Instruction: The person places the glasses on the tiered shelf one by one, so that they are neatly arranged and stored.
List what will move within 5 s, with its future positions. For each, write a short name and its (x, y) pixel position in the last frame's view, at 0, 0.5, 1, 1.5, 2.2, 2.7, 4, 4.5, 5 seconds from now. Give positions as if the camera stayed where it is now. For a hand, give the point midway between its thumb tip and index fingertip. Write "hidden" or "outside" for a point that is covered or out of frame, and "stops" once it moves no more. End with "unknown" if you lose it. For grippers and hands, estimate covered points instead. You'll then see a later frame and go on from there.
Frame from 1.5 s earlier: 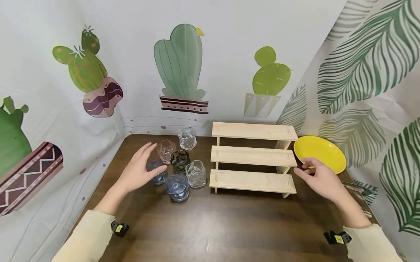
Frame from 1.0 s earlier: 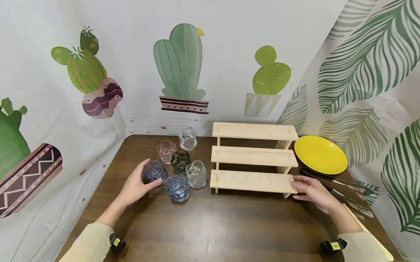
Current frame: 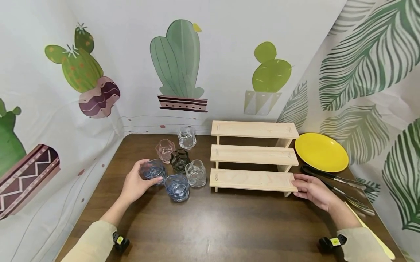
blue glass: (153, 172) (147, 160) (168, 142) (210, 125) (267, 121) (277, 122) stops
left hand: (155, 169) (147, 158) (169, 138) (213, 120) (271, 115) (280, 115) (237, 114) (189, 124) (165, 138)

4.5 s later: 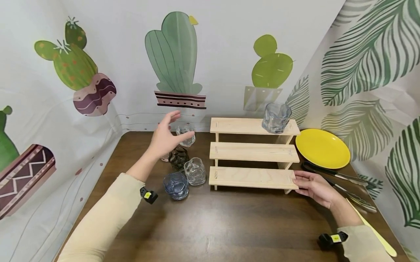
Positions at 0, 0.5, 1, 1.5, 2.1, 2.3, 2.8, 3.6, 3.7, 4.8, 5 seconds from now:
pink glass: (164, 148) (164, 148) (163, 148) (163, 148) (163, 148) (161, 148) (158, 144) (175, 123) (182, 120) (236, 117) (239, 117)
left hand: (187, 121) (162, 136) (161, 143) (163, 145) (164, 146) (163, 146) (158, 141) (178, 119) (184, 117) (238, 111) (241, 111)

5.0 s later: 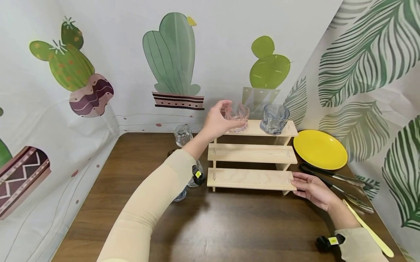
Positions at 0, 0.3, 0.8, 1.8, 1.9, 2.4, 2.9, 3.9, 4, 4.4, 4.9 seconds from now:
blue glass: (180, 194) (180, 194) (180, 194) (180, 194) (180, 194) (171, 189) (172, 188) (183, 200) (187, 201) (206, 194) (239, 173)
left hand: (239, 112) (240, 112) (231, 109) (181, 162) (178, 167) (175, 186) (175, 187) (185, 200) (189, 201) (209, 196) (241, 174)

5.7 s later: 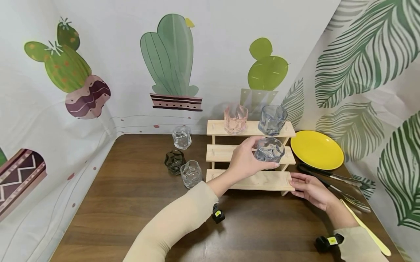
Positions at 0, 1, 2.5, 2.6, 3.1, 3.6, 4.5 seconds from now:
left hand: (273, 152) (277, 147) (190, 147) (182, 149) (174, 159) stops

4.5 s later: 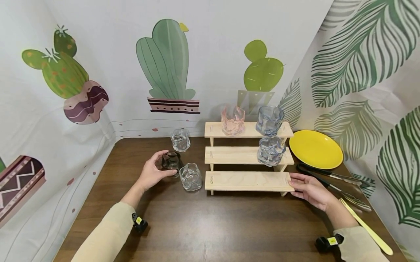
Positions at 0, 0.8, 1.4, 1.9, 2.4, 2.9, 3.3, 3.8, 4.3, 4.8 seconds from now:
dark smoky glass: (170, 162) (169, 151) (183, 147) (208, 147) (227, 148) (232, 148) stops
left hand: (172, 161) (169, 150) (185, 146) (210, 146) (229, 146) (235, 146) (235, 146) (223, 152) (197, 163) (190, 173)

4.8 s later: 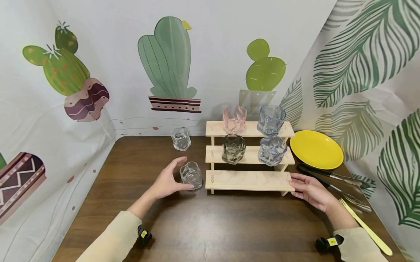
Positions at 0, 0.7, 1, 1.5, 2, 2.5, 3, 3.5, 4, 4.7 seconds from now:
clear glass: (192, 175) (190, 176) (188, 174) (198, 177) (228, 181) (257, 182) (271, 181) stops
left hand: (191, 172) (193, 176) (191, 175) (201, 178) (233, 182) (261, 183) (274, 182) (276, 181) (275, 182) (240, 185)

